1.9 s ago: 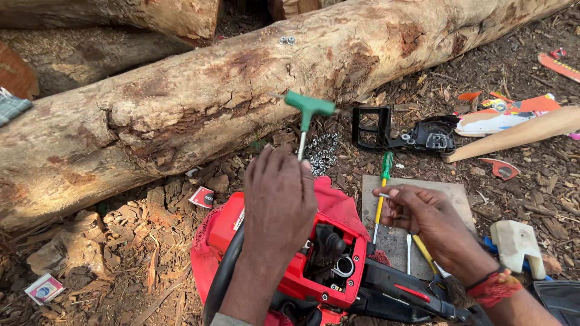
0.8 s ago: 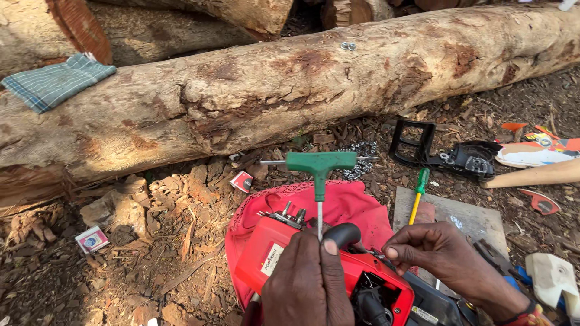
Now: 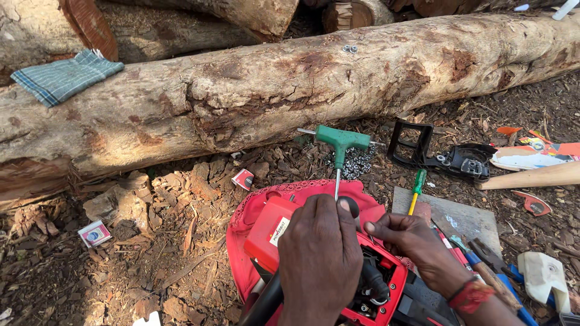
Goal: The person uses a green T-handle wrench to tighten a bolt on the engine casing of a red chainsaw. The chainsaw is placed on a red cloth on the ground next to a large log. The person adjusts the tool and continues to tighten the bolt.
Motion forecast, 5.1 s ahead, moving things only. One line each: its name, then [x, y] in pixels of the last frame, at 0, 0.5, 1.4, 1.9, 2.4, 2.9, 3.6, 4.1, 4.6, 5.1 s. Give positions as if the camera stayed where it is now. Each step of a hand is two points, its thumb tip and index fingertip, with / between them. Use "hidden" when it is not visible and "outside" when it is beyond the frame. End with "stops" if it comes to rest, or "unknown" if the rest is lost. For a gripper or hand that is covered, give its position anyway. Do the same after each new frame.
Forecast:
green T-handle wrench: [341, 148] [356, 132] [300, 149] [406, 72] [443, 131] [345, 171] [338, 157] [317, 146] [319, 146] [335, 155]
red chainsaw: [340, 267] [345, 256] [336, 251] [333, 232] [340, 218] [329, 234] stops
left hand: [346, 204]/[340, 215] [350, 181]/[339, 190] [301, 180]/[309, 199] [372, 117]/[357, 126] [409, 157]/[392, 166] [321, 226]/[327, 240] [323, 204]/[328, 234] [306, 196]/[315, 224] [307, 196]/[313, 226] [318, 204]/[320, 227]
right hand: [370, 230]/[373, 238] [372, 222]/[365, 225] [403, 316]/[414, 299] [340, 308]/[338, 300] [232, 285]/[224, 275] [400, 297]/[388, 290] [371, 277]/[365, 259] [354, 275]/[347, 260] [349, 271]/[345, 261] [347, 273]/[348, 262]

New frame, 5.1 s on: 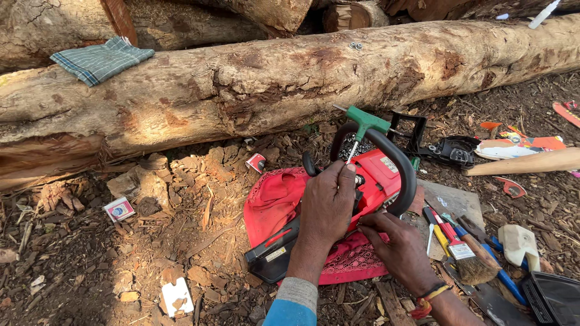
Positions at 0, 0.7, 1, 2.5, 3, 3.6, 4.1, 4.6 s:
green T-handle wrench: [364, 125] [453, 209] [459, 260] [415, 269] [395, 278] [415, 270] [387, 283] [389, 283]
left hand: [350, 164]/[348, 186] [396, 223]/[385, 226] [414, 256]/[405, 254] [359, 239]/[348, 221] [359, 237]/[348, 223] [353, 238]/[342, 222] [343, 240]/[329, 230] [349, 240]/[336, 225]
right hand: [364, 231]/[365, 223] [431, 241]/[431, 204] [444, 251]/[438, 220] [405, 255]/[402, 254] [388, 264]/[384, 256] [398, 259]/[392, 262] [378, 262]/[377, 257] [379, 263]/[381, 254]

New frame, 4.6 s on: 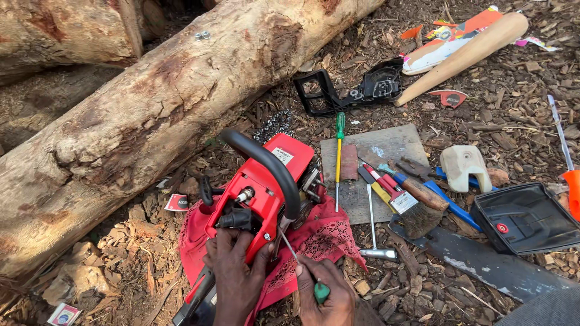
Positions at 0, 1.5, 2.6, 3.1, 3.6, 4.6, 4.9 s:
green T-handle wrench: [315, 283] [308, 274] [287, 297] [352, 273] [250, 194] [266, 188] [259, 196]
left hand: [272, 249]/[254, 238] [268, 242]/[252, 232] [263, 254]/[254, 238] [253, 253]/[243, 236] [250, 241]/[251, 224] [252, 233]/[252, 228] [255, 232]/[248, 220]
right hand: [298, 267]/[302, 254] [288, 257]/[284, 243] [267, 273]/[275, 253] [322, 277]/[330, 269] [247, 225]/[268, 212] [26, 66]/[122, 54] [183, 172]/[192, 129]

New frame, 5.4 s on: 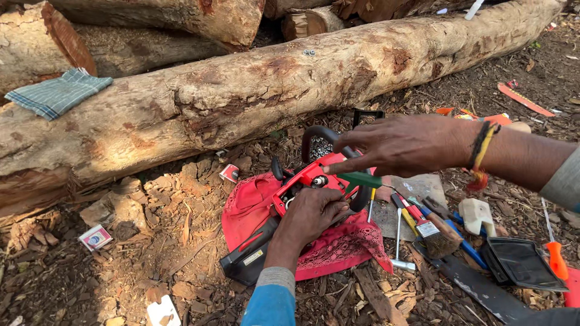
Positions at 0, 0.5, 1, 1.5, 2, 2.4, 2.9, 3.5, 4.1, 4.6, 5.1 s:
green T-handle wrench: [357, 181] [350, 176] [354, 178] [360, 184] [357, 181] [363, 180] [362, 179] [359, 198] [358, 183] stops
right hand: [377, 175]/[333, 168] [342, 182]/[353, 169] [344, 181]/[365, 171] [355, 168]/[379, 178] [354, 174]/[372, 170] [347, 165]/[365, 166] [352, 159]/[389, 166] [346, 153]/[337, 124] [355, 172]/[379, 175] [360, 183]/[363, 170] [384, 192]/[348, 184]

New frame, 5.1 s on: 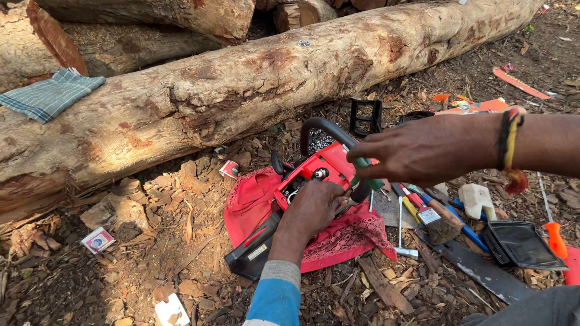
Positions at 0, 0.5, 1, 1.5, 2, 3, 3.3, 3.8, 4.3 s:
green T-handle wrench: [363, 173] [360, 186] [366, 178] [360, 179] [359, 175] [362, 179] [364, 172] [350, 170] [368, 174]
left hand: [346, 200]/[341, 198] [325, 231]/[318, 207] [322, 225]/[319, 207] [344, 206]/[332, 186] [349, 189]/[345, 183] [349, 197]/[347, 189] [350, 198]/[345, 192] stops
right hand: [388, 180]/[353, 173] [368, 199]/[372, 173] [382, 181]/[346, 161] [344, 164]/[383, 190] [389, 178]/[358, 153] [365, 179]/[351, 163] [366, 169]/[390, 172] [351, 171]/[385, 173] [366, 158]/[382, 157]

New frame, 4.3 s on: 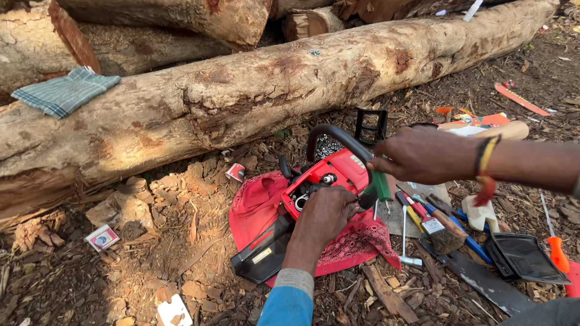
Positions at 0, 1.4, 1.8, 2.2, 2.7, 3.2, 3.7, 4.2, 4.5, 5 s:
green T-handle wrench: [377, 183] [375, 182] [362, 179] [371, 179] [373, 180] [366, 192] [372, 177] [373, 180] [372, 178] [369, 183]
left hand: [356, 205]/[354, 204] [357, 208]/[352, 203] [353, 205]/[348, 203] [355, 207]/[348, 203] [353, 207]/[348, 202] [349, 208]/[346, 203] [352, 205]/[348, 203] [348, 209]/[349, 204] [350, 207]/[349, 203] [345, 207]/[344, 206]
right hand: [376, 166]/[390, 166] [381, 184]/[364, 158] [371, 188]/[378, 170] [381, 186]/[350, 163] [365, 184]/[381, 189] [375, 202]/[389, 174] [380, 185]/[350, 168] [358, 183]/[371, 181] [387, 180]/[352, 167] [353, 174]/[381, 182]

